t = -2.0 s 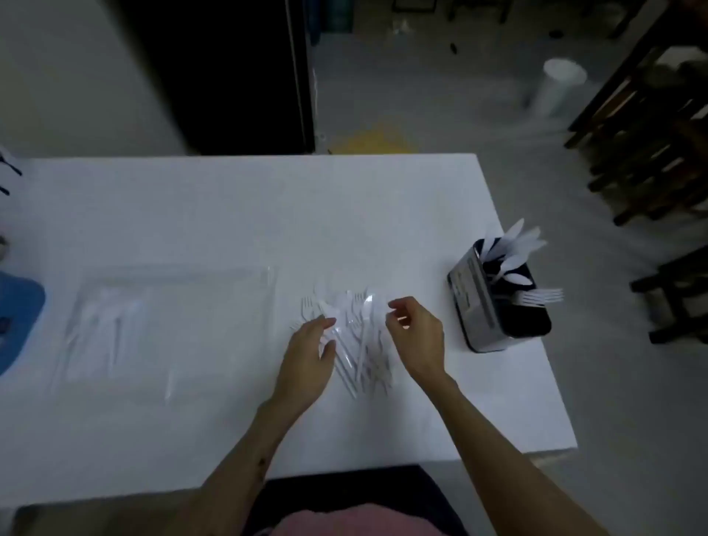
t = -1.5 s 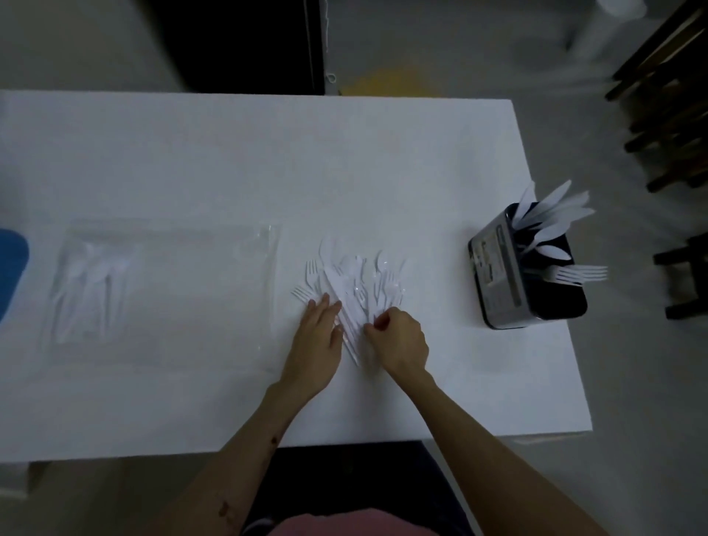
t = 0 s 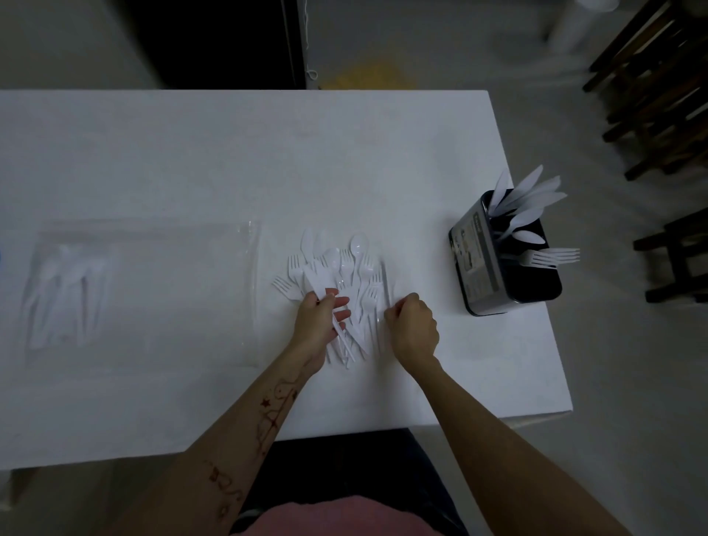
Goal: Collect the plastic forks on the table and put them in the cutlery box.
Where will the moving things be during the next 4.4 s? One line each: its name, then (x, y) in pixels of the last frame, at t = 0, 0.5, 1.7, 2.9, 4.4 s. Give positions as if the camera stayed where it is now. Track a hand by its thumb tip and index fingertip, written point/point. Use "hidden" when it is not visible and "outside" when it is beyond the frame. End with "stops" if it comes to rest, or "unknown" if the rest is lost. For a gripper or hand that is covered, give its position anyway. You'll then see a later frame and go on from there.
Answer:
left hand: (330, 296)/(336, 292) (334, 292)/(342, 290) (321, 303)/(330, 296) (338, 309)/(339, 304) (322, 295)/(330, 301)
right hand: (395, 306)/(401, 309) (363, 310)/(365, 313) (375, 304)/(385, 311) (382, 314)/(390, 314) (397, 313)/(403, 316)

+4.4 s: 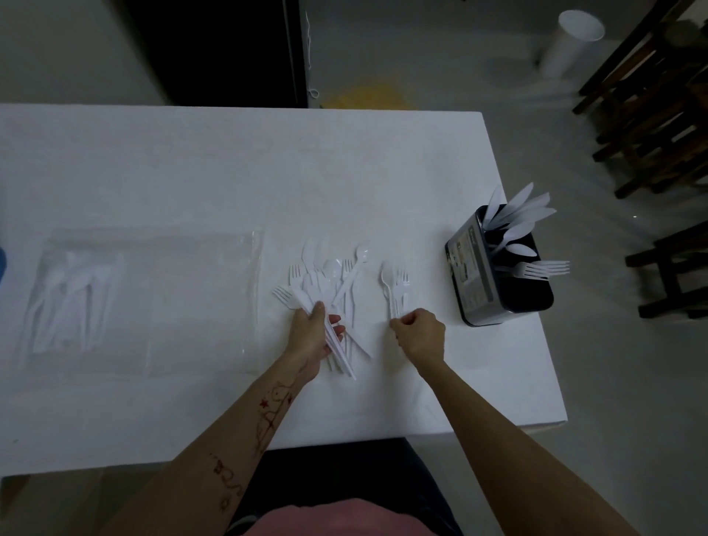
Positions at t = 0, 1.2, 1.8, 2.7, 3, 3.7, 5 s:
bunch of white plastic knives: (326, 329) (315, 328) (308, 335) (305, 339) (309, 339) (307, 339) (304, 330)
white plastic spoon: (353, 272) (348, 273) (381, 278) (374, 271) stops
left hand: (323, 304)/(331, 310) (317, 303)/(324, 304) (320, 327)/(318, 322) (315, 329)/(316, 327) (316, 327)/(319, 326) (317, 326)/(317, 324) (306, 311)/(311, 315)
right hand: (396, 322)/(401, 326) (336, 310)/(345, 315) (384, 311)/(396, 313) (391, 323)/(400, 328) (370, 324)/(378, 323) (374, 313)/(379, 317) (345, 310)/(355, 312)

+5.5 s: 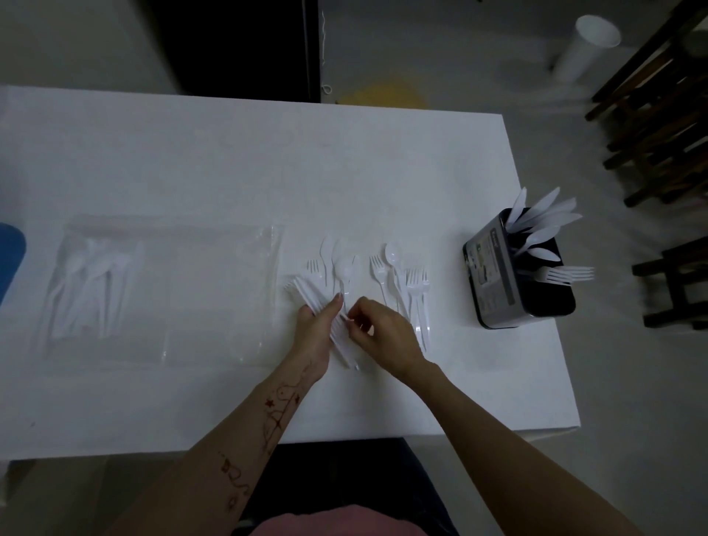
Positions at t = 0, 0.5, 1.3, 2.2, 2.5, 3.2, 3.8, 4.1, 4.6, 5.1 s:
bunch of white plastic knives: (325, 317) (304, 329) (303, 329) (303, 329) (305, 333) (297, 338) (286, 338) (300, 332) (299, 337) (302, 338)
white plastic spoon: (343, 281) (343, 285) (393, 283) stops
white plastic fork: hidden hidden hidden hidden (327, 299) (322, 298) (320, 298) (320, 298) (368, 286) (366, 276)
left hand: (341, 298)/(335, 301) (311, 310)/(310, 310) (317, 317)/(312, 316) (307, 309)/(305, 307) (313, 312)/(313, 314) (292, 311)/(299, 314) (287, 318)/(284, 315) (309, 307)/(306, 305) (307, 320)/(298, 311) (309, 317)/(301, 311)
right hand: (347, 322)/(353, 320) (348, 307)/(355, 313) (357, 306)/(363, 309) (339, 326)/(354, 321) (348, 310)/(352, 313) (342, 318)/(354, 324) (332, 340)/(341, 336) (323, 341)/(328, 340) (372, 306)/(377, 311) (348, 336)/(357, 337)

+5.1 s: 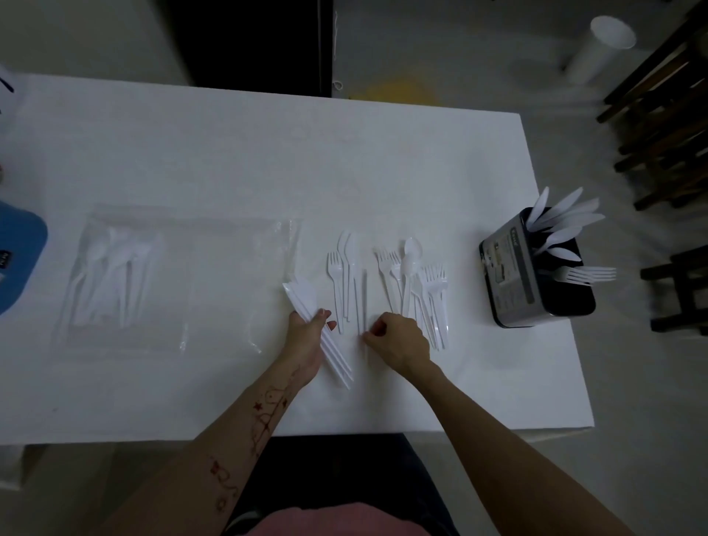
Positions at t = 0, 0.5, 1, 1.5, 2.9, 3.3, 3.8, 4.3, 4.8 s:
bunch of white plastic knives: (319, 332) (326, 320) (321, 325) (324, 309) (308, 311) (310, 320) (307, 327) (322, 316) (426, 246)
white plastic knife: (353, 271) (353, 271) (353, 271) (353, 271) (340, 266) (348, 265) (348, 267) (326, 306) hidden
left hand: (327, 312)/(318, 306) (339, 298)/(336, 292) (332, 301)/(324, 291) (340, 291)/(337, 284) (323, 296)/(313, 286) (328, 302)/(320, 293) (323, 310)/(313, 298) (339, 291)/(338, 286) (432, 233)/(431, 232)
right hand: (365, 332)/(373, 333) (346, 329)/(351, 327) (373, 312)/(381, 311) (353, 308)/(355, 315) (347, 300)/(361, 301) (364, 300)/(366, 304) (351, 303)/(365, 304) (362, 325)/(370, 334) (465, 277)/(491, 239)

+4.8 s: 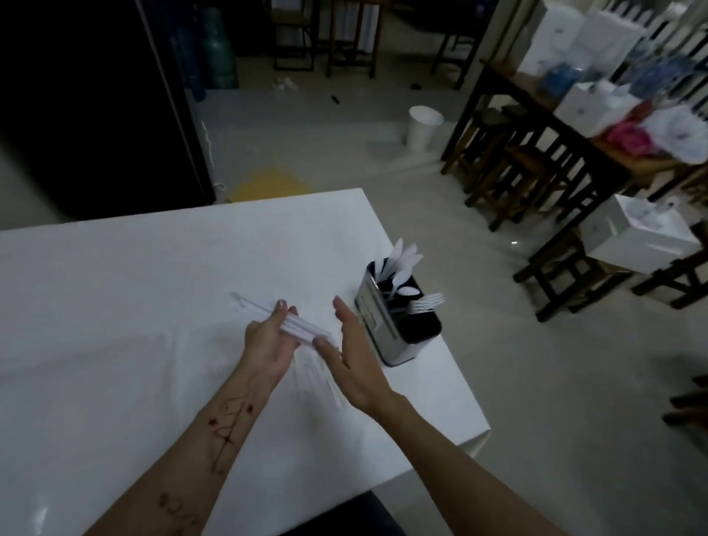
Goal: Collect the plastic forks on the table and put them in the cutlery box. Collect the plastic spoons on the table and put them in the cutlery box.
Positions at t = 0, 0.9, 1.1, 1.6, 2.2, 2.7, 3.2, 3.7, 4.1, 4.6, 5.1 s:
bunch of white plastic knives: (288, 320) (375, 233) (372, 237) (388, 261) (393, 262) stops
white plastic spoon: (299, 333) (299, 333) (299, 333) (299, 333) (299, 333) (299, 333) (299, 333) (303, 336) (286, 347) (292, 348) (270, 367)
white plastic spoon: (298, 351) (298, 351) (298, 351) (298, 351) (298, 351) (298, 351) (286, 351) (261, 381) (256, 387) (253, 389) (266, 369)
left hand: (290, 307)/(291, 306) (381, 226)/(371, 224) (384, 235)/(366, 231) (398, 266)/(390, 248) (376, 277)/(354, 254) (246, 392)/(249, 371) (240, 386)/(247, 376) (257, 364)/(267, 364) (250, 371)/(261, 368) (248, 375)/(257, 372) (280, 359)/(283, 356)
right hand: (311, 340)/(335, 299) (417, 233)/(403, 237) (419, 230)/(401, 237) (402, 226)/(387, 219) (393, 228)/(387, 217) (298, 369)/(302, 364) (293, 368)/(303, 372) (306, 364)/(320, 354) (307, 363)/(307, 354) (301, 368)/(310, 366) (294, 381)/(293, 381)

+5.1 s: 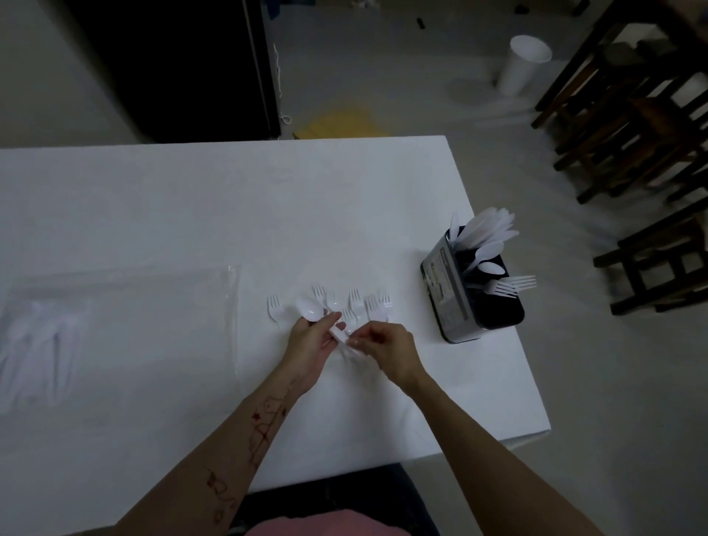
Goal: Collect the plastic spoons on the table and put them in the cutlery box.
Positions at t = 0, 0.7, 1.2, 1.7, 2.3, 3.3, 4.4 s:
white plastic spoon: (326, 322) (455, 233) (468, 254) (480, 274) stops
white plastic spoon: (323, 323) (450, 232) (471, 252) (489, 269) stops
white plastic fork: hidden hidden hidden (379, 321) (343, 335) (336, 347) (315, 351)
white plastic fork: hidden hidden hidden (387, 311) (387, 311) (383, 316) (312, 345)
left hand: (339, 317)/(341, 314) (462, 228)/(465, 223) (458, 267)/(463, 244) (313, 335)/(320, 324) (345, 320)/(352, 321) (339, 328)/(344, 326) (318, 337)/(320, 335)
right hand: (350, 342)/(350, 341) (541, 247)/(532, 237) (501, 261)/(489, 249) (384, 346)/(397, 347) (384, 336)/(393, 340) (386, 339)/(393, 341) (375, 347)/(382, 340)

